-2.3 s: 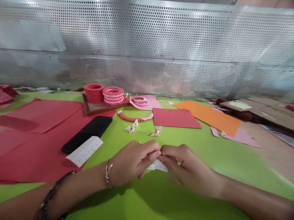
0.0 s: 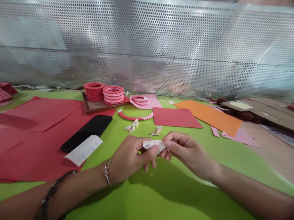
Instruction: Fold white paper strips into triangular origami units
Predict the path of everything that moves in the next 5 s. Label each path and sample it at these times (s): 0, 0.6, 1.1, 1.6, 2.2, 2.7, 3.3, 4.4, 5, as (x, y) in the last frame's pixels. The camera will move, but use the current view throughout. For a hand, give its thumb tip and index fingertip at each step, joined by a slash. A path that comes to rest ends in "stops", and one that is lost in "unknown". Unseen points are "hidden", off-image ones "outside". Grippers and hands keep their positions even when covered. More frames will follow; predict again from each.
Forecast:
white printed paper folded into a triangular unit: (154, 146) (156, 143) (154, 142) (156, 144) (162, 151) (162, 151) (162, 149) (161, 148) (161, 150)
left hand: (159, 148)/(158, 162) (162, 147)/(163, 156) (161, 141)/(154, 154) (165, 150)/(157, 160) (161, 151)/(159, 163) (161, 143)/(155, 153) (160, 141)/(157, 152) (160, 142)/(157, 152) (164, 148)/(160, 159)
right hand: (164, 142)/(163, 150) (164, 146)/(164, 147) (166, 158)/(159, 156) (167, 170)/(161, 171) (165, 151)/(163, 151) (170, 165)/(161, 156) (170, 164)/(163, 151) (170, 153)/(169, 156) (167, 158)/(166, 157)

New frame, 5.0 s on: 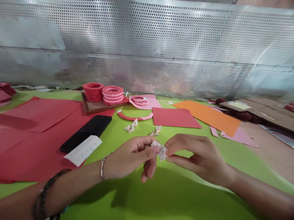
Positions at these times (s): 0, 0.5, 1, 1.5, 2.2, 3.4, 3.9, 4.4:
white printed paper folded into a triangular unit: (160, 150) (157, 149) (160, 148) (157, 151) (161, 155) (160, 155) (162, 143) (160, 136)
white printed paper strip: (84, 150) (84, 150) (84, 150) (84, 150) (84, 150) (84, 150) (108, 148) (139, 146)
left hand: (163, 148)/(159, 158) (162, 154)/(158, 165) (162, 151)/(163, 167) (157, 151)/(164, 168) (165, 159)/(168, 178) (141, 154)/(135, 153) unknown
right hand: (166, 158)/(165, 157) (165, 151)/(164, 156) (164, 149)/(163, 155) (169, 162)/(165, 163) (160, 157)/(161, 160) (160, 156)/(162, 164) (161, 144)/(162, 151) (162, 144)/(156, 127)

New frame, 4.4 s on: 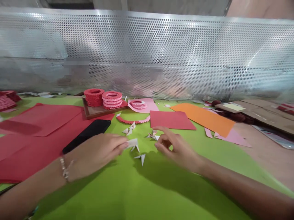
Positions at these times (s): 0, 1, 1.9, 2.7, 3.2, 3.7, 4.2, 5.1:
white printed paper strip: (130, 144) (149, 148) (148, 147) (149, 150) (148, 148) (145, 146) (139, 151) (142, 154)
left hand: (134, 145)/(127, 159) (151, 151)/(149, 157) (151, 149)/(147, 156) (153, 150)/(146, 156) (152, 147)/(146, 153) (150, 144)/(146, 149) (151, 143)/(147, 147) (151, 146)/(148, 156)
right hand: (156, 145)/(151, 129) (153, 145)/(159, 151) (154, 142)/(159, 157) (151, 148)/(147, 164) (148, 154)/(150, 171) (149, 159)/(159, 176) (157, 152)/(146, 152) (152, 151)/(155, 158)

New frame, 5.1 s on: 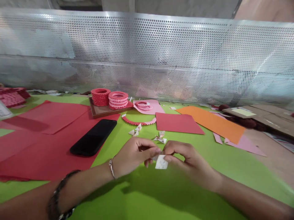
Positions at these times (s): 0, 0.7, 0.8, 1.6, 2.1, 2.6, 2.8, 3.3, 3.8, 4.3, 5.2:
white printed paper strip: (162, 161) (164, 160) (164, 160) (165, 152) (166, 157) (164, 163) (164, 167) (166, 157) (166, 155) (163, 152) (159, 151)
left hand: (162, 150)/(159, 161) (162, 156)/(165, 169) (163, 156)/(165, 169) (159, 147)/(158, 164) (161, 152)/(158, 166) (162, 158)/(159, 171) (166, 161)/(162, 176) (171, 165)/(173, 162) (169, 160)/(167, 156) (164, 160)/(161, 155) (163, 159)/(158, 157)
right hand: (164, 156)/(166, 164) (165, 154)/(172, 165) (165, 155)/(172, 165) (167, 145)/(167, 157) (168, 150)/(174, 165) (166, 155)/(168, 168) (167, 158)/(166, 166) (160, 181)/(159, 149) (169, 167)/(162, 148) (171, 159)/(160, 157) (162, 152)/(165, 152)

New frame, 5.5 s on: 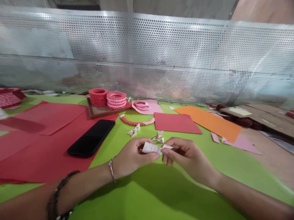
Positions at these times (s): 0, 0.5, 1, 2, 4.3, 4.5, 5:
white printed paper strip: (157, 149) (157, 144) (156, 146) (152, 148) (152, 145) (153, 145) (193, 111)
large red paper sheet: (50, 118) (50, 118) (50, 118) hidden hidden (62, 89) (119, 109)
left hand: (160, 155)/(153, 155) (157, 149)/(157, 147) (159, 152)/(154, 155) (63, 124)/(62, 123) unknown
right hand: (161, 151)/(162, 156) (160, 148)/(162, 156) (157, 153)/(158, 160) (155, 154)/(160, 162) (153, 149)/(158, 158) (153, 151)/(156, 157) (195, 118)/(186, 116)

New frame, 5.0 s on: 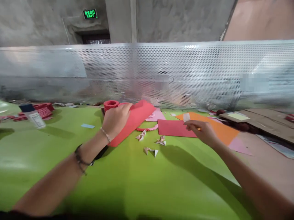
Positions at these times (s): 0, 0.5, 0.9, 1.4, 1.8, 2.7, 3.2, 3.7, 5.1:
white printed paper strip: (187, 119) (188, 127) (214, 120) (170, 120) (164, 131) (163, 150) (163, 152) (164, 156) (161, 155)
large red paper sheet: (132, 120) (177, 95) (162, 119) (159, 123) (154, 125) stops
small red rectangular paper sheet: (175, 128) (175, 129) (198, 122) (172, 119) (168, 122) stops
left hand: (127, 110)/(130, 105) (163, 107)/(170, 103) (153, 123)/(154, 120) (151, 123)/(152, 120) (157, 130)/(159, 127) (163, 148)/(163, 154) (164, 150)/(162, 155) (165, 152)/(163, 157) (163, 149)/(161, 154)
right hand: (188, 124)/(182, 123) (184, 136)/(182, 133) (209, 127)/(209, 124) (170, 127)/(170, 124) (167, 137)/(163, 140) (171, 151)/(170, 154) (169, 154)/(171, 161) (164, 154)/(167, 161) (166, 162)/(163, 156)

